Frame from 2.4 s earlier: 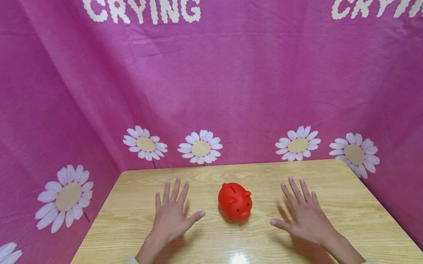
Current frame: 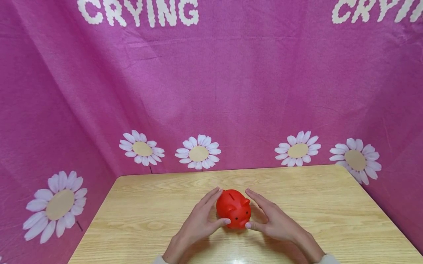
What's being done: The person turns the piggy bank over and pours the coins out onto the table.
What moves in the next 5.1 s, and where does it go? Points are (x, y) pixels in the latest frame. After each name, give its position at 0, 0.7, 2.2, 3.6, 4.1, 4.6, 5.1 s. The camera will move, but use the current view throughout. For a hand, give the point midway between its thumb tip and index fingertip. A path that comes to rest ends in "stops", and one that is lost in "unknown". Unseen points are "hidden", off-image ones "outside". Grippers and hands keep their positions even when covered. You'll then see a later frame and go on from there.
red piggy bank: (233, 208) (233, 208) (234, 199) (232, 190) (230, 195) (232, 194) (234, 197)
left hand: (229, 201) (228, 204) (225, 190) (229, 186) (225, 185) (228, 185) (233, 191)
right hand: (246, 203) (244, 204) (246, 194) (242, 182) (241, 186) (243, 182) (245, 183)

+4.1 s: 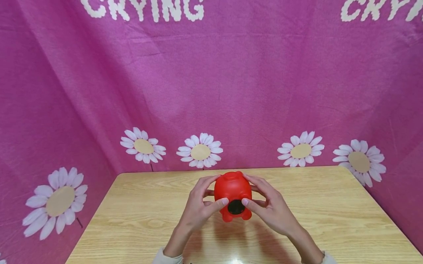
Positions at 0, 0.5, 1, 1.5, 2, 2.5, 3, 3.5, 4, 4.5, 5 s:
black round plug: (236, 207) (238, 204) (244, 203) (236, 202) (235, 198) (240, 199) (238, 193) stops
left hand: (227, 184) (231, 185) (236, 191) (229, 184) (228, 182) (226, 186) (225, 185) (226, 184) (226, 185) (227, 187) (229, 190)
right hand: (243, 186) (246, 182) (248, 183) (241, 190) (238, 194) (244, 193) (244, 192) (241, 193) stops

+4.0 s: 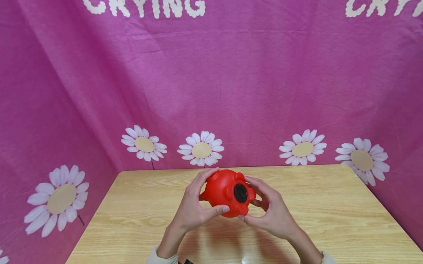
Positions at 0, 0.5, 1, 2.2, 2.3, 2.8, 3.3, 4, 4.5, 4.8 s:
left hand: (227, 184) (228, 185) (231, 189) (231, 190) (231, 189) (233, 192) (233, 194) stops

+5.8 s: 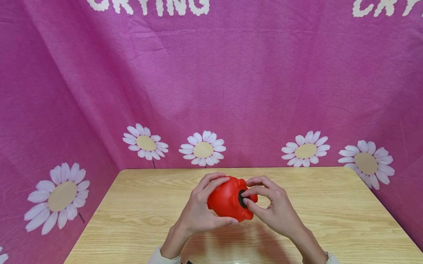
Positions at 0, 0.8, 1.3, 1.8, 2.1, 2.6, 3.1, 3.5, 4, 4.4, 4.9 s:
black round plug: (243, 199) (242, 199) (243, 199) (243, 199) (248, 195) (253, 195) (278, 200) (295, 207) (296, 216) (289, 217) (289, 217)
right hand: (245, 196) (245, 196) (246, 197) (247, 196) (249, 194) (254, 193) (278, 197) (294, 204) (296, 206) (296, 206) (280, 201)

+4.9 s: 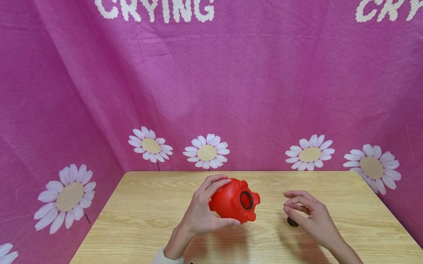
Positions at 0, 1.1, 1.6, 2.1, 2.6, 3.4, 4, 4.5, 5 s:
red piggy bank: (233, 201) (237, 205) (236, 206) (235, 203) (239, 189) (239, 181) (237, 181) (236, 188) (236, 188)
left hand: (238, 198) (240, 202) (237, 202) (235, 197) (227, 185) (227, 182) (223, 177) (227, 181) (229, 182)
right hand: (284, 204) (254, 189) (248, 190) (248, 188) (255, 181) (256, 182) (253, 184) stops

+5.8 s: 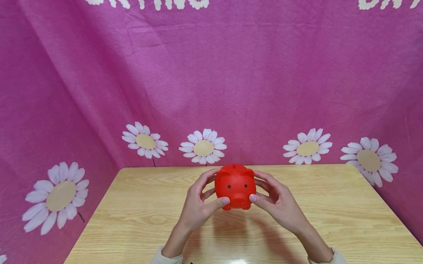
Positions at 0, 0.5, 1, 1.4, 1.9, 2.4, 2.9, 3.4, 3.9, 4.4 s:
left hand: (228, 180) (230, 183) (229, 191) (228, 189) (228, 187) (228, 181) (229, 181) (229, 190) (229, 189) (227, 180)
right hand: (249, 182) (249, 183) (252, 191) (251, 189) (251, 187) (248, 182) (248, 183) (252, 192) (252, 192) (249, 182)

